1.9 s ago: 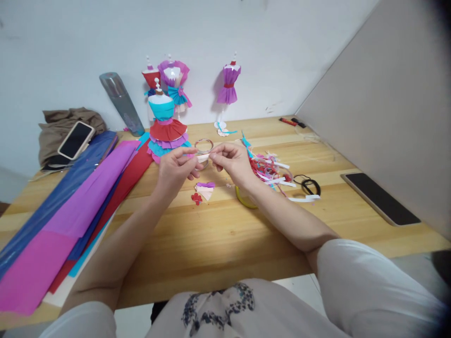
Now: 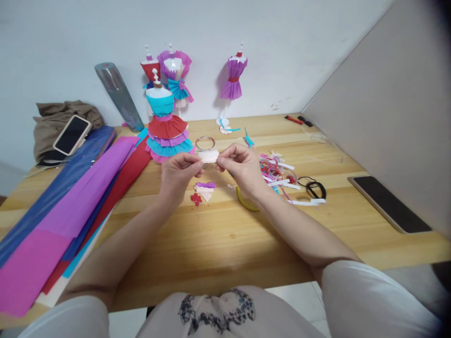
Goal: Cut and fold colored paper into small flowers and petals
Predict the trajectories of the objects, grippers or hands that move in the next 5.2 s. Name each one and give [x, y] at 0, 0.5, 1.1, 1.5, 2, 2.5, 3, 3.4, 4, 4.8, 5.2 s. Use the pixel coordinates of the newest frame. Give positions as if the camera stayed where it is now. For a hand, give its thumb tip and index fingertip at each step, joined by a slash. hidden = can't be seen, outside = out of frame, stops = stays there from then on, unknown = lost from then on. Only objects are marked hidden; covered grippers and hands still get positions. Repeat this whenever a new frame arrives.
small white paper piece: [209, 157] [210, 155] [207, 163] [212, 163] [212, 169] [210, 174] [210, 161] [210, 164] [209, 166] [208, 168] [208, 170]
left hand: [204, 162]/[199, 162] [199, 152]/[196, 157] [202, 165]/[206, 169] [199, 168]/[203, 170] [217, 172]/[211, 173] [214, 168]/[207, 171] [204, 161]/[201, 159] [207, 165]/[204, 167] [206, 165]/[205, 171] [215, 170]/[213, 172] [213, 170]/[211, 173]
right hand: [215, 159]/[221, 159] [216, 158]/[223, 156] [213, 160]/[210, 172] [213, 163]/[219, 166] [214, 170]/[221, 171] [210, 173]/[215, 171] [211, 165]/[219, 168] [212, 169]/[215, 169] [212, 164]/[216, 165] [219, 161]/[222, 163] [249, 193]/[242, 184]

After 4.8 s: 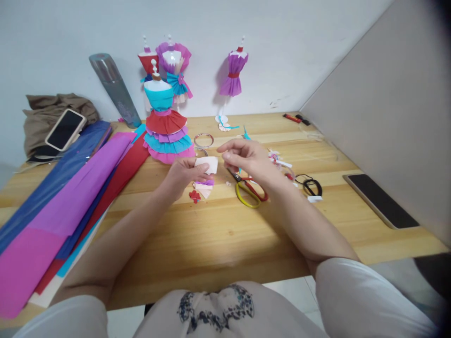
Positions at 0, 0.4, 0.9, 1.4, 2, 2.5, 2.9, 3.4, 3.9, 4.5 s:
small white paper piece: [207, 165] [207, 167] [206, 166] [203, 163] [205, 168] [205, 168] [204, 169] [207, 175] stops
scissors with yellow and red handles: [243, 186] [241, 185] [246, 165] [236, 179] [236, 180] [235, 178] [235, 178] [232, 183] [232, 182] [234, 178]
left hand: [214, 166]/[212, 169] [212, 167]/[210, 171] [212, 165]/[210, 167] [209, 164]/[210, 164] [207, 169]/[210, 170] [208, 169]/[206, 173] [210, 167]/[207, 172] [214, 173]/[212, 175] stops
right hand: [218, 158]/[222, 160] [248, 190]/[240, 181] [242, 184]/[230, 160] [224, 188]/[214, 166] [224, 192]/[216, 172] [225, 189]/[217, 175] [224, 187]/[222, 179] [221, 191]/[223, 183] [221, 191]/[221, 183] [221, 187]/[228, 184]

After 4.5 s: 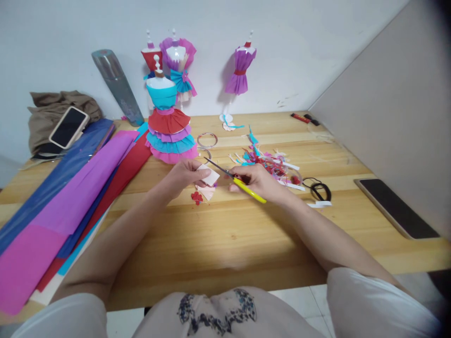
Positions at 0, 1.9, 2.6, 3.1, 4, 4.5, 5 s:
small white paper piece: [209, 176] [211, 160] [206, 166] [206, 167] [210, 170] [211, 175] [213, 173]
scissors with yellow and red handles: [238, 180] [245, 194] stops
right hand: [224, 189]/[231, 186] [209, 161]/[219, 167] [219, 173]/[207, 169] [213, 170]/[209, 168] [218, 162]/[221, 165] [214, 175]/[210, 167] [212, 167]/[213, 171]

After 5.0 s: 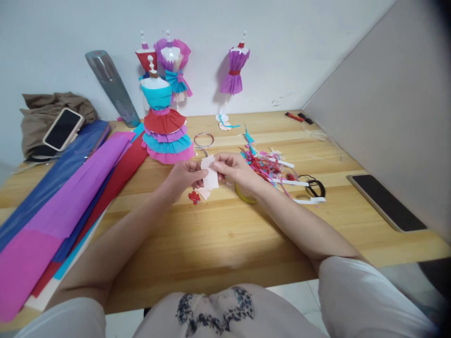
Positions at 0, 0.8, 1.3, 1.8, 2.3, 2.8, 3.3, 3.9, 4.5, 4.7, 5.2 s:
left hand: [211, 173]/[208, 177] [210, 168]/[209, 166] [213, 169]/[209, 166] [209, 170]/[211, 170] [205, 171]/[214, 171] [204, 169]/[213, 170] [210, 167]/[210, 173] stops

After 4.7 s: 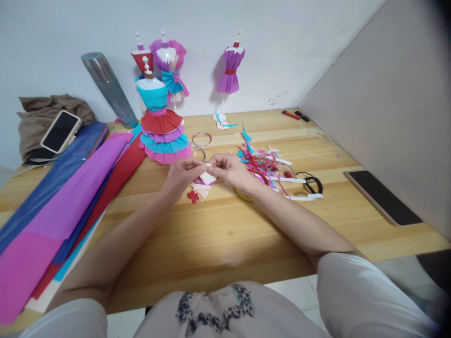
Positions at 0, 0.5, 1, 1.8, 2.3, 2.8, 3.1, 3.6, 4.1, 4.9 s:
right hand: [201, 171]/[210, 172] [206, 168]/[212, 170] [207, 166]/[211, 168] [209, 183]/[212, 175] [209, 182]/[213, 175] [210, 179]/[213, 177] [209, 177]/[214, 175] [211, 176]/[212, 172] [205, 170]/[213, 171] [206, 170]/[214, 170]

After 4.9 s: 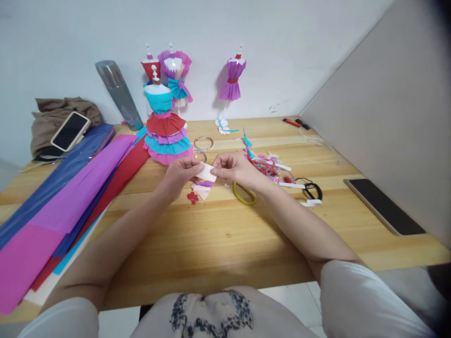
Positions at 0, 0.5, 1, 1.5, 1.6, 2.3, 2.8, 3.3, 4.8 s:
small white paper piece: [206, 173] [203, 163] [209, 157] [204, 155] [205, 155] stops
left hand: [208, 165]/[204, 168] [201, 158]/[197, 164] [211, 167]/[207, 158] [205, 159]/[202, 159] [205, 160]/[202, 159] [204, 162]/[199, 161] [206, 162]/[200, 159] [203, 162]/[201, 160] [202, 156]/[200, 154]
right hand: [207, 171]/[214, 172] [206, 168]/[206, 167] [211, 159]/[215, 161] [209, 161]/[213, 163] [209, 161]/[214, 163] [208, 163]/[217, 163] [208, 163]/[216, 163] stops

